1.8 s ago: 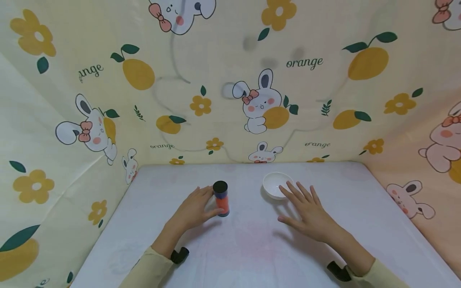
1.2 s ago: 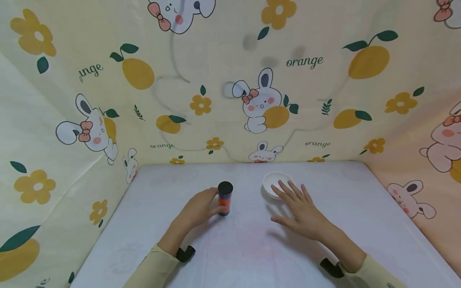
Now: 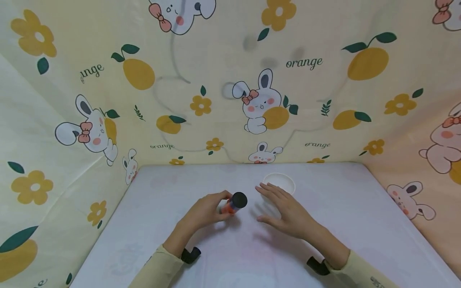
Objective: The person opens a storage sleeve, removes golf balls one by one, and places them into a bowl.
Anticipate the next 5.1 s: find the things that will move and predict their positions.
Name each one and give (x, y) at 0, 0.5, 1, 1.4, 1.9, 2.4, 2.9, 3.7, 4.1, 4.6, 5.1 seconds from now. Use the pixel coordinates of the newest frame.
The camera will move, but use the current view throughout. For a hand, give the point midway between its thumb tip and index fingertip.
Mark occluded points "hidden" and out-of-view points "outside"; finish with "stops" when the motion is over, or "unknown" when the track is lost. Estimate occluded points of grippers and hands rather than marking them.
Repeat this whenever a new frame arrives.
clear plastic tube: (233, 206) (237, 209) stops
black tube cap: (240, 200) (251, 205) (255, 210) (256, 212) (257, 214) (259, 212) (257, 205) (259, 207) stops
blue golf ball: (235, 205) (244, 207) (246, 212) (246, 213) (248, 214) (249, 212) (248, 207) (250, 209) stops
left hand: (237, 208) (242, 212) (242, 215) (242, 216) (243, 216) (245, 214) stops
right hand: (261, 203) (260, 208) (259, 212) (258, 215) (260, 215) (262, 214) (261, 206) (263, 210) (261, 206) (263, 209) (263, 211)

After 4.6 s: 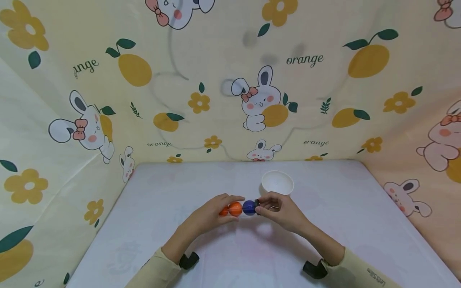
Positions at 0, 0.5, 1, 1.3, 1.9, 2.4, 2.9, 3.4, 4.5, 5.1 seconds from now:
black tube cap: (257, 206) (258, 208) (259, 208) (261, 209) (260, 209) (261, 209) (263, 209) (267, 207) (270, 226) (270, 231)
right hand: (262, 207) (262, 209) (263, 211) (264, 211) (263, 209) (264, 212) (266, 213) (271, 210) (274, 226) (274, 231)

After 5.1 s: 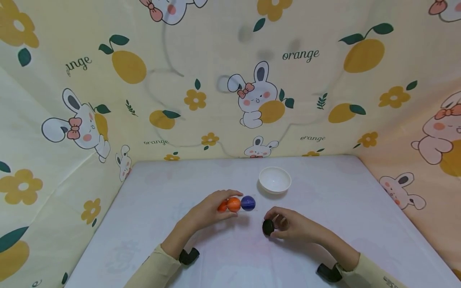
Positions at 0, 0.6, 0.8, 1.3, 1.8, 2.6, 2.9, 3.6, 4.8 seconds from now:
clear plastic tube: (237, 204) (235, 203) (235, 202) (234, 201) (233, 200) (232, 199) stops
orange golf ball: (234, 205) (232, 203) (232, 202) (230, 201) (230, 200) (228, 199) (228, 198) (227, 197) (240, 197)
orange golf ball: (223, 206) (221, 205) (220, 204) (220, 203) (219, 203) (218, 201) (216, 200) (216, 199) (224, 197)
left hand: (244, 206) (242, 204) (242, 203) (240, 202) (240, 202) (238, 200) (236, 200) stops
right hand: (271, 227) (274, 226) (273, 222) (263, 204) (257, 200) (255, 199) (254, 199) (252, 199) (257, 199)

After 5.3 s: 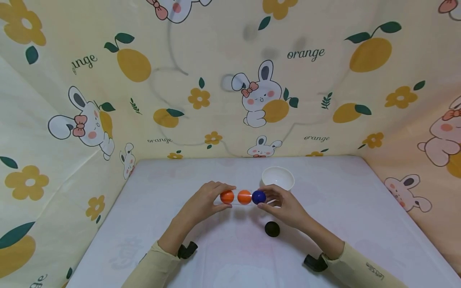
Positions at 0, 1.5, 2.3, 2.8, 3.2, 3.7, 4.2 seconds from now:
blue golf ball: (259, 197) (278, 182) (286, 182) (279, 183) stops
orange golf ball: (244, 197) (242, 196) (233, 195) stops
right hand: (262, 199) (281, 185) (287, 183) (289, 182) (286, 183) (274, 191) (266, 197)

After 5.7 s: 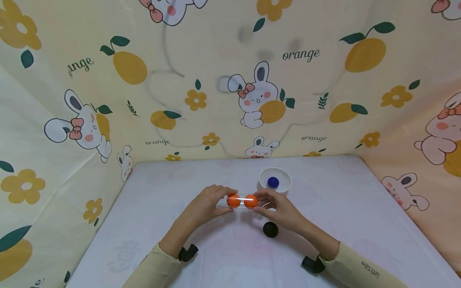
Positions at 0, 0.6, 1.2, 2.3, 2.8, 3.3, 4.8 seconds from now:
orange golf ball: (251, 202) (255, 202) (257, 202) (266, 194) (274, 187) (281, 184) (278, 185)
orange golf ball: (233, 201) (241, 202) (242, 201) (235, 200) (224, 201) hidden (220, 202)
right hand: (257, 203) (256, 204) (258, 202) (267, 195) (275, 188) (282, 184) (282, 184)

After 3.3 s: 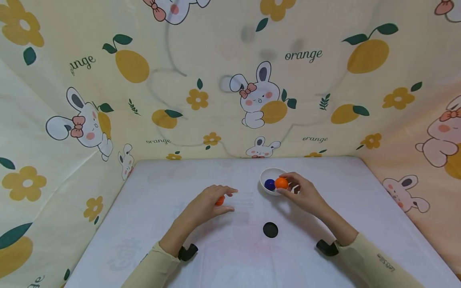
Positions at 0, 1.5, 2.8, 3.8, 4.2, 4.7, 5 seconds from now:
orange golf ball: hidden (221, 201) (221, 201) (222, 203) (221, 202) (226, 202) (233, 201)
right hand: (283, 184) (283, 184) (263, 202) (258, 203) stops

